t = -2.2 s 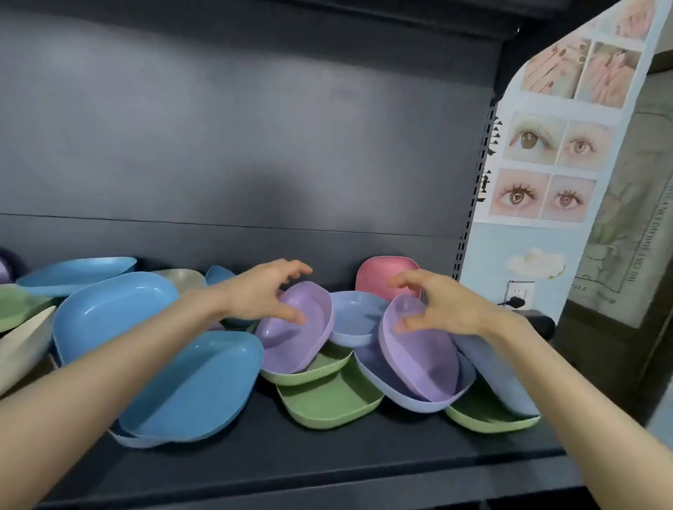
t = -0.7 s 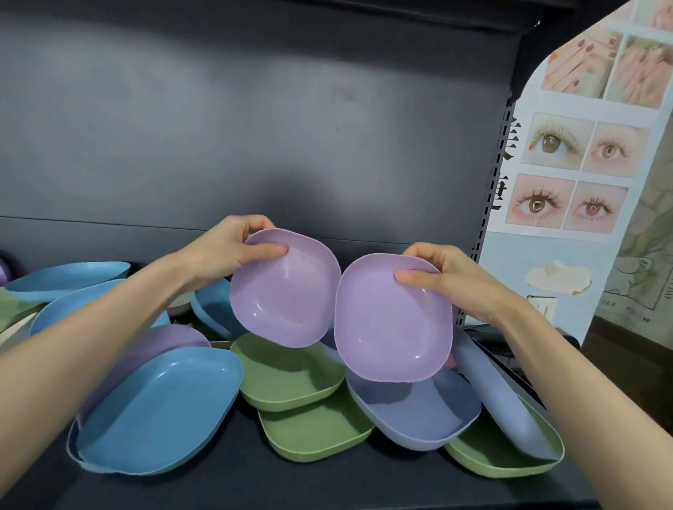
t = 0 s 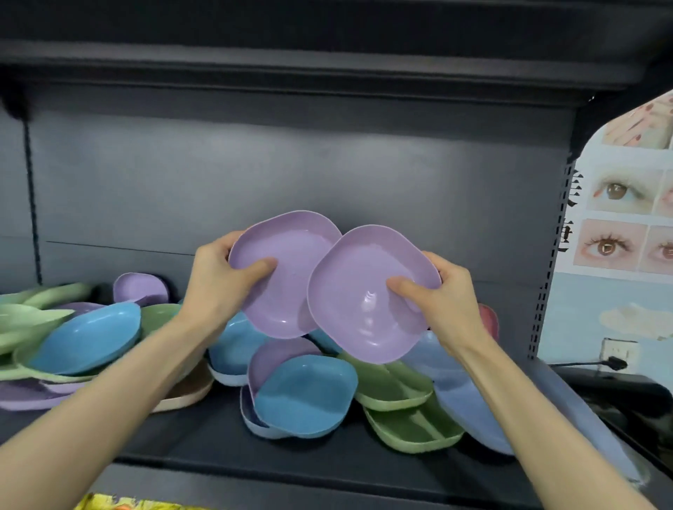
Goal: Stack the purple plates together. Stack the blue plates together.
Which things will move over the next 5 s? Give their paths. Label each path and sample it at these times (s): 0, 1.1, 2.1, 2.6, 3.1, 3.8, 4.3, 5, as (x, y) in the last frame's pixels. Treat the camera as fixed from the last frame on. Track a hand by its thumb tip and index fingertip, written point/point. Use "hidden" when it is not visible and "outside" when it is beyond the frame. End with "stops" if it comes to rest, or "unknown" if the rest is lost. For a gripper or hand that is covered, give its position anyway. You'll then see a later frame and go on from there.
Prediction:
purple square plate: (286, 273) outside outside outside outside outside outside hidden
purple square plate: (373, 293) outside outside outside outside outside outside outside
left hand: (273, 257)/(271, 235) outside outside outside outside outside outside outside
right hand: (391, 280)/(392, 262) outside outside outside outside outside outside outside

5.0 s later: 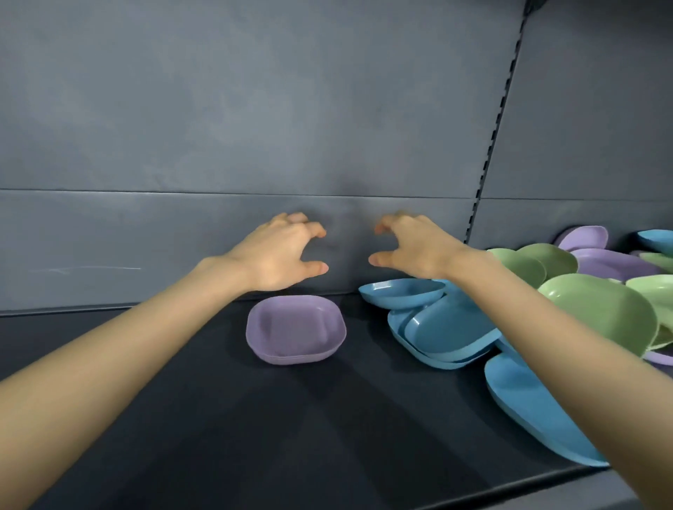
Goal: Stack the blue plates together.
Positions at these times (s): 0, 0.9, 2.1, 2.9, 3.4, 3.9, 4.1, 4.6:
blue square plate: (401, 292) (401, 292) (400, 246) (344, 325) (334, 447) (358, 505) stops
blue square plate: (450, 327) (450, 327) (457, 302) (436, 318) (398, 385) (355, 412) (344, 423) (350, 434)
left hand: (329, 261)/(326, 226) (409, 283)/(381, 268) (381, 265)/(368, 248) (308, 329)/(294, 276) (311, 442)/(312, 373) (332, 399)/(339, 344) (323, 418)/(309, 360) (346, 444)/(310, 395)
right hand: (368, 252)/(373, 222) (456, 289)/(449, 268) (456, 281)/(456, 275) (432, 297)/(431, 266) (400, 352)/(404, 326) (360, 382)/(362, 347) (352, 403)/(356, 362) (359, 406)/(351, 353)

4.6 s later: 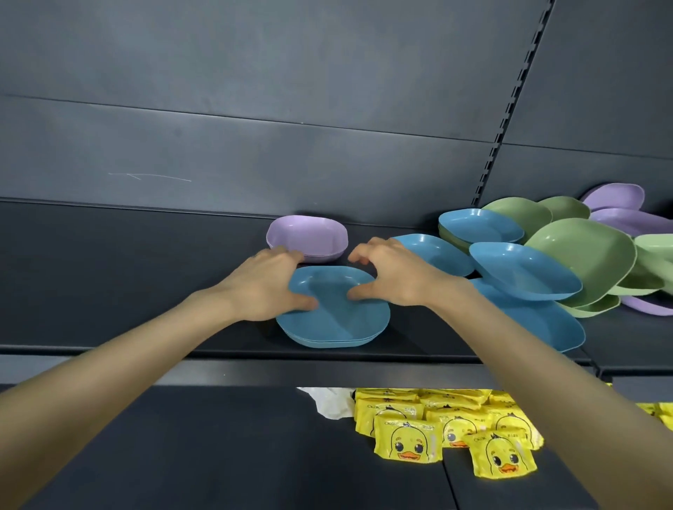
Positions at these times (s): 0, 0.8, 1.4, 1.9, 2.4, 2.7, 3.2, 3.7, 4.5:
blue square plate: (433, 256) (433, 256) (433, 256) (434, 252) (435, 211) (407, 215) (320, 284) (328, 305) (338, 347)
blue square plate: (525, 270) (525, 270) (525, 270) (519, 272) (503, 226) (478, 214) (388, 246) (378, 255) (336, 302)
left hand: (326, 305)/(308, 278) (467, 235)/(455, 205) (439, 267)/(413, 228) (430, 262)/(415, 223) (412, 194)/(411, 183) (371, 212)/(371, 194) (297, 277)/(307, 225) (309, 297)/(313, 252) (312, 297)/(303, 272)
right hand: (344, 290)/(346, 255) (509, 234)/(504, 211) (491, 252)/(487, 233) (493, 242)/(500, 235) (509, 203)/(507, 192) (479, 206)/(477, 196) (408, 249)/(406, 192) (402, 259)/(403, 211) (353, 307)/(355, 255)

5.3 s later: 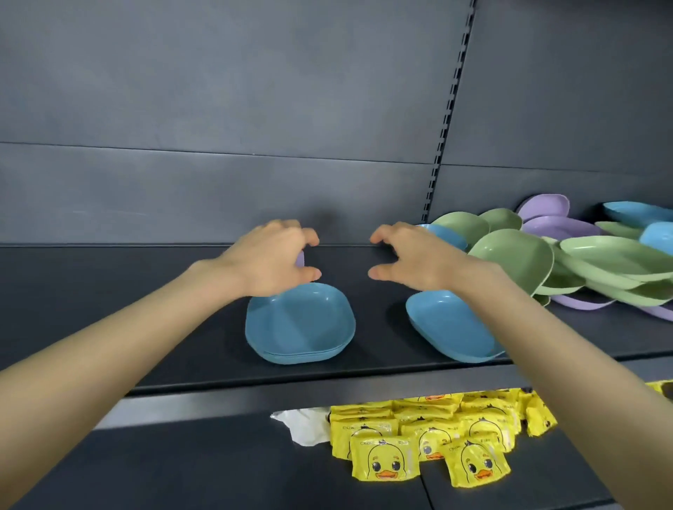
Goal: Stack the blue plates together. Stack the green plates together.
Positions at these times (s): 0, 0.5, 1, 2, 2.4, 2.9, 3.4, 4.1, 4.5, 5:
green square plate: (512, 262) (512, 262) (512, 262) (498, 275) (533, 250) (542, 246) (512, 219) (365, 247) (365, 262) (379, 265)
green square plate: (618, 258) (618, 258) (618, 258) (618, 258) (621, 258) (630, 249) (582, 201) (408, 218) (396, 224) (370, 235)
left hand: (322, 268)/(319, 239) (532, 253)/(524, 221) (573, 260)/(556, 229) (501, 249)/(499, 241) (524, 213)/(518, 221) (520, 221)/(515, 229) (458, 214)/(461, 206) (335, 243)/(335, 234) (345, 268)/(328, 245) (342, 239)/(339, 217)
right hand: (366, 266)/(368, 232) (593, 240)/(584, 212) (658, 258)/(640, 234) (558, 246)/(548, 230) (574, 248)/(568, 239) (583, 223)/(588, 227) (551, 192)/(548, 176) (418, 224)/(411, 192) (410, 228)/(402, 199) (375, 239)/(380, 221)

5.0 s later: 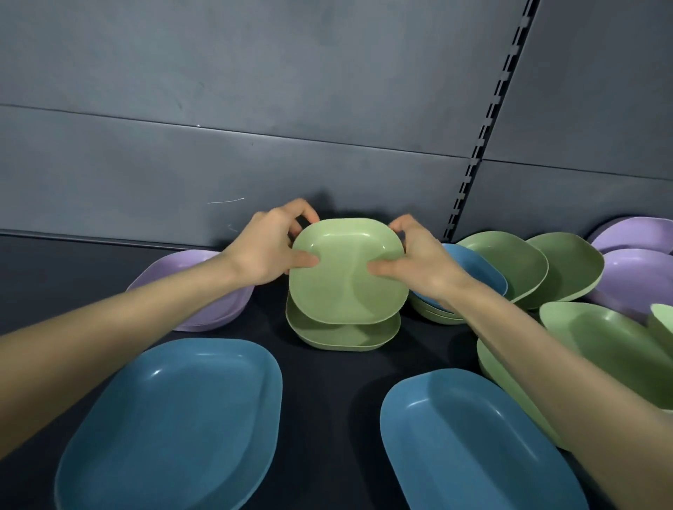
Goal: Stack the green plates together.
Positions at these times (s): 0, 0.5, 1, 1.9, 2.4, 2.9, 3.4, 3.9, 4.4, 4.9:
blue square plate: (471, 271) (471, 271) (471, 271) (450, 276) (491, 247) (545, 384) (625, 432) (387, 446) (273, 349) (216, 360)
blue square plate: (478, 447) (478, 447) (478, 447) (478, 447) (478, 447) (478, 447) (455, 501) outside (169, 406) (176, 468)
green square plate: (348, 270) (342, 307) stops
left hand: (318, 260)/(317, 226) (315, 300)/(315, 269) (327, 289)/(323, 260) (408, 260)/(397, 253) (427, 200)/(416, 206) (444, 461)/(408, 384) (384, 395)/(380, 402) (114, 470)/(108, 420) (153, 360)/(158, 326) (175, 355)/(185, 279)
right hand: (368, 264)/(380, 237) (353, 304)/(357, 268) (368, 285)/(370, 253) (476, 258)/(463, 238) (480, 227)/(482, 211) (535, 340)/(543, 306) (623, 371)/(651, 327) (412, 386)/(435, 330) (299, 328)/(315, 292) (246, 340)/(259, 293)

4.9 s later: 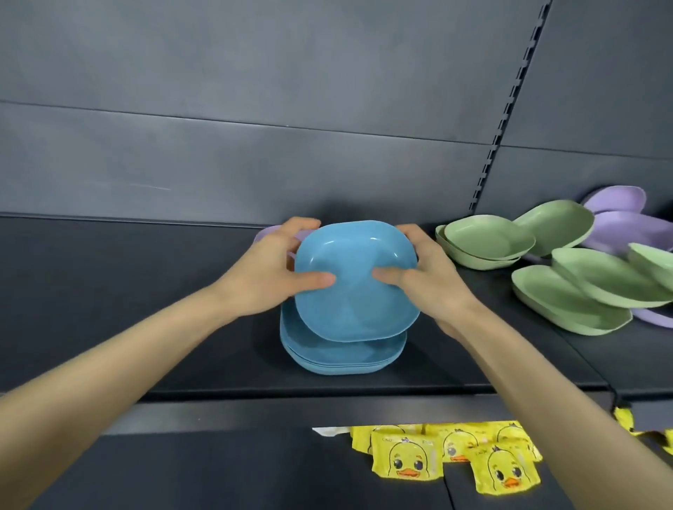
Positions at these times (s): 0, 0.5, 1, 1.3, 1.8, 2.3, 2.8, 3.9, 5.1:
blue square plate: (356, 281) (344, 319) stops
green square plate: (610, 277) (610, 277) (610, 277) (610, 277) (610, 277) (610, 277) (609, 278) (503, 236) (405, 263)
green square plate: (653, 263) (653, 263) (653, 263) (653, 263) (653, 263) (653, 263) (666, 281) (540, 226) (436, 222)
left hand: (333, 277)/(330, 228) (322, 313)/(320, 275) (363, 262)/(359, 239) (460, 224)/(458, 191) (650, 264)/(631, 229) (628, 264)/(586, 238) (611, 280)/(561, 247) (480, 235)/(460, 205) (399, 251)/(386, 202)
right hand: (373, 268)/(378, 237) (353, 316)/(351, 275) (391, 267)/(390, 236) (504, 221)/(498, 193) outside outside/(667, 232) (661, 275)/(629, 236) (567, 202)/(572, 178) (453, 210)/(456, 188)

